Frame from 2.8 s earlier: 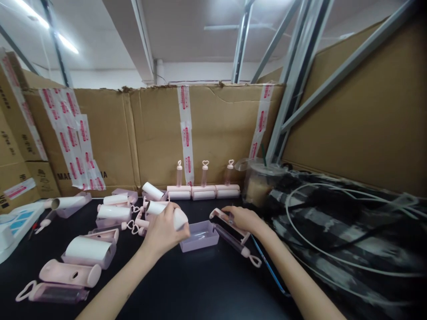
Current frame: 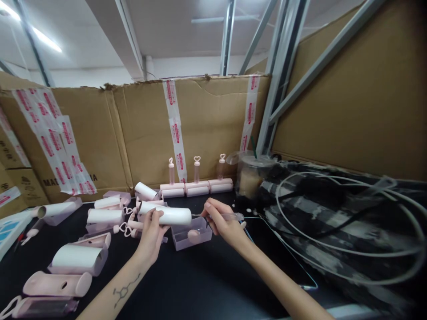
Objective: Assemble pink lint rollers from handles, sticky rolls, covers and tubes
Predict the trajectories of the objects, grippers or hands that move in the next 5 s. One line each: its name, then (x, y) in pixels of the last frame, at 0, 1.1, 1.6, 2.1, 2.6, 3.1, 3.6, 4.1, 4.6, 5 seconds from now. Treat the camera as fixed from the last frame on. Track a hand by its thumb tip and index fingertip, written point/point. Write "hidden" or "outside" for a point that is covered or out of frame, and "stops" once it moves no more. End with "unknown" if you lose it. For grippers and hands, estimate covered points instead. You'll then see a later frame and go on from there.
clear-handled screwdriver: (225, 217) (224, 222) (233, 224) (224, 225) (241, 205) (227, 225) (226, 219) (149, 256) (167, 250) (181, 204)
white sticky roll: (171, 216) (175, 220) (172, 218) (173, 219) (184, 215) (191, 223) (196, 241) (148, 294) (137, 278) (123, 252)
pink roller frame with handle: (224, 217) (224, 217) (224, 217) (224, 217) (224, 217) (218, 218) (213, 217) (129, 254) (127, 247) (122, 234)
translucent purple cover: (192, 235) (192, 235) (192, 235) (192, 235) (192, 235) (194, 239) (198, 256) outside (137, 304) (128, 271)
left hand: (162, 208)/(161, 209) (161, 208)/(160, 210) (159, 208)/(158, 211) (159, 209)/(158, 212) (179, 215)/(175, 206) (185, 235)/(192, 216) (188, 260)/(192, 237) (120, 309)/(141, 282) (139, 299)/(129, 264) (132, 267)/(122, 244)
right hand: (205, 203)/(206, 217) (202, 207)/(204, 222) (208, 207)/(207, 222) (202, 210)/(204, 226) (224, 196)/(223, 195) (227, 236)/(225, 223) (224, 230)/(221, 218) (139, 268)/(139, 245) (151, 260)/(149, 241) (171, 205)/(170, 199)

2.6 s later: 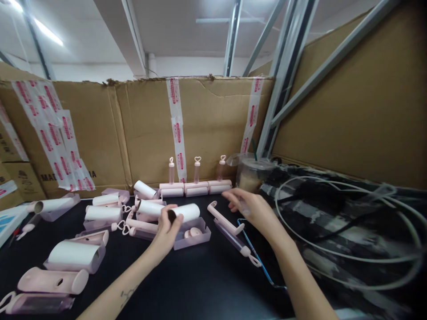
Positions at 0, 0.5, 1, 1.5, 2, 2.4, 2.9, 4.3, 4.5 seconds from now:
clear-handled screwdriver: (242, 206) (226, 226) (225, 220) (147, 254) (166, 249) (181, 203) (201, 172) (222, 233) (252, 228)
white sticky roll: (183, 214) (190, 223) (194, 241) (145, 294) (134, 277) (121, 251) (114, 251) stops
pink roller frame with handle: (225, 220) (217, 218) (213, 217) (128, 251) (127, 244) (122, 232) stops
translucent purple cover: (191, 235) (193, 239) (198, 255) (146, 316) (137, 300) (127, 268) (111, 269) stops
white sticky roll: (197, 190) (197, 190) (197, 190) (197, 190) (197, 190) (197, 190) (194, 190) (164, 236) (170, 244)
pink roller frame: (197, 185) (197, 185) (197, 185) (197, 185) (197, 185) (197, 185) (194, 184) (175, 241) (179, 251)
tube handle with heart loop: (197, 170) (197, 170) (197, 170) (197, 170) (197, 170) (197, 170) (196, 169) (213, 259) (209, 281)
translucent purple cover: (197, 192) (197, 192) (197, 192) (197, 192) (197, 192) (197, 192) (194, 192) (197, 232) (197, 232)
left hand: (179, 215)/(175, 205) (184, 235)/(191, 216) (186, 260)/(192, 237) (117, 307)/(138, 281) (136, 297)/(127, 262) (130, 265)/(120, 242) (150, 273)/(126, 250) (171, 207)/(178, 221) (178, 216)/(180, 222)
right hand: (225, 197)/(223, 196) (225, 237)/(224, 224) (223, 231)/(220, 218) (137, 266)/(137, 244) (150, 259)/(148, 240) (171, 204)/(170, 199) (193, 172)/(197, 169) (206, 245)/(196, 228) (225, 217)/(216, 237)

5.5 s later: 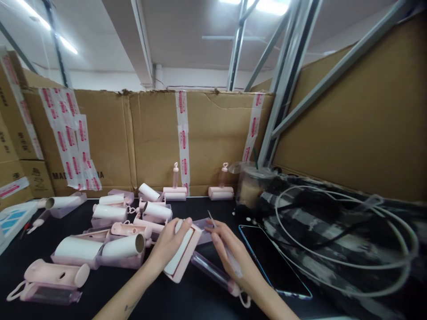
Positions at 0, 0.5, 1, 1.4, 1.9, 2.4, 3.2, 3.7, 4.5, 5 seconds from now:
clear-handled screwdriver: (229, 254) (234, 278) (215, 271) (208, 269) (245, 254) (216, 217) (204, 276) (197, 229) (202, 222) (205, 214)
white sticky roll: (178, 250) (176, 248) (174, 242) (185, 244) (181, 228) (183, 233) (182, 225) (182, 224) (180, 229) (188, 215)
pink roller frame: (187, 254) (182, 254) (182, 246) (198, 238) (229, 233) (217, 231) (213, 229) stops
tube handle with heart loop: (218, 277) (208, 278) (224, 263) (237, 250) (290, 252) (247, 222) (247, 231) stops
round pink end cap: hidden hidden hidden hidden hidden (191, 291) (198, 273) hidden hidden hidden
left hand: (190, 219)/(188, 231) (184, 219)/(183, 231) (186, 220)/(181, 228) (184, 212)/(188, 220) (169, 205)/(181, 211) (194, 222)/(190, 223) (188, 227)/(182, 216) (186, 224)/(180, 220) (188, 234)/(186, 221) (190, 221)/(188, 205)
right hand: (214, 236)/(207, 238) (212, 257)/(217, 271) (198, 250)/(190, 245) (198, 244)/(195, 248) (231, 224)/(224, 223) (209, 214)/(206, 212) (199, 268)/(199, 264) (188, 214)/(188, 214) (198, 231)/(191, 221) (203, 214)/(199, 209)

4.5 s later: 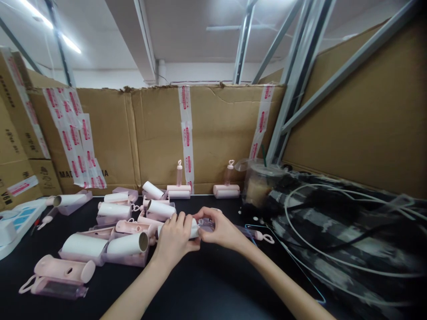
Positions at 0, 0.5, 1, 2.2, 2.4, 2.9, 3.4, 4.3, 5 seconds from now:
clear-handled screwdriver: (207, 222) (210, 214) (232, 226) (217, 217) (225, 229) (245, 229) (283, 270) (289, 300) (228, 265)
white sticky roll: (183, 229) (190, 216) (200, 224) (192, 222) stops
pink roller frame: (218, 231) (218, 231) (220, 225) (214, 238) (214, 237) (227, 242) (264, 260) (280, 286) (220, 253)
tube handle with heart loop: (254, 235) (254, 235) (237, 228) (193, 225) (192, 229) (203, 233) (223, 245) (225, 270) (224, 295)
left hand: (193, 234)/(190, 221) (195, 221)/(192, 205) (209, 232)/(201, 208) (202, 229)/(195, 231) (206, 228)/(200, 229) (214, 223)/(208, 227) (241, 246)/(229, 242) (250, 274)/(242, 267) outside
right hand: (202, 231)/(196, 221) (208, 214)/(204, 209) (237, 229)/(233, 223) (201, 218)/(203, 220) (201, 223)/(211, 222) (216, 217)/(221, 222) (245, 243)/(254, 244) (249, 269)/(261, 283) unknown

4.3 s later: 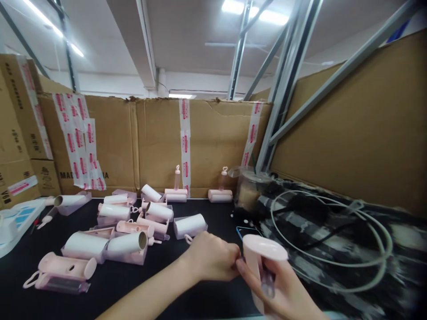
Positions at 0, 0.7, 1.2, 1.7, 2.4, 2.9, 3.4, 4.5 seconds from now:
clear-handled screwdriver: (268, 283) (220, 260) (201, 251) (200, 222) (190, 197) (207, 199) (240, 202) (239, 239)
white sticky roll: (190, 225) (190, 225) (190, 225) (190, 224) (183, 203) (183, 194) stops
pink roller frame: (260, 271) (215, 250) (194, 240) (195, 238) (191, 211) (184, 201) stops
tube handle with heart loop: (217, 254) (214, 274) (211, 288) (203, 269) (197, 221) (195, 213) hidden hidden
translucent purple cover: (190, 233) (190, 233) (190, 233) (187, 233) (181, 207) (182, 197) stops
white sticky roll: (176, 197) (176, 197) (176, 197) (176, 197) (176, 197) (179, 176) (221, 229) (200, 218)
pink roller frame with handle: (176, 191) (176, 191) (176, 191) (176, 191) (176, 191) (181, 170) (222, 215) (211, 215)
translucent purple cover: (176, 199) (176, 199) (176, 199) (176, 199) (176, 199) (179, 178) (221, 232) (196, 233)
left hand: (238, 266)/(232, 261) (205, 312)/outside (212, 302)/(214, 296) (200, 277)/(214, 257) (199, 228)/(194, 215) (198, 215)/(191, 208) (198, 204)/(198, 200) (179, 211)/(184, 207)

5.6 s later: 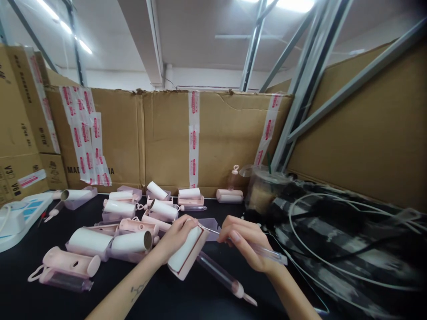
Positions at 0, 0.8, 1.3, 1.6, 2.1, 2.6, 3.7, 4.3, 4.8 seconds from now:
clear-handled screwdriver: (256, 248) (236, 274) (223, 277) (244, 279) (254, 226) (264, 216) (248, 232) (250, 235) (262, 222)
white sticky roll: (184, 249) (180, 251) (190, 249) (207, 259) (191, 239) (198, 220) (192, 206) (192, 215) (200, 212)
pink roller frame with handle: (193, 254) (189, 258) (202, 250) (219, 258) (241, 222) (231, 242) stops
round pink end cap: hidden hidden hidden hidden hidden hidden hidden (207, 219) (210, 235)
left hand: (195, 219)/(199, 226) (194, 224)/(196, 228) (195, 217)/(195, 219) (196, 216)/(201, 223) (189, 207)/(190, 207) (205, 226)/(200, 211) (200, 207)/(192, 194) (179, 204)/(179, 205) (190, 206)/(187, 205)
right hand: (229, 232)/(221, 244) (209, 246)/(209, 254) (200, 250)/(204, 251) (222, 249)/(224, 252) (240, 214)/(243, 219) (235, 202)/(228, 216) (225, 213)/(221, 222) (224, 215)/(220, 227) (247, 203)/(237, 211)

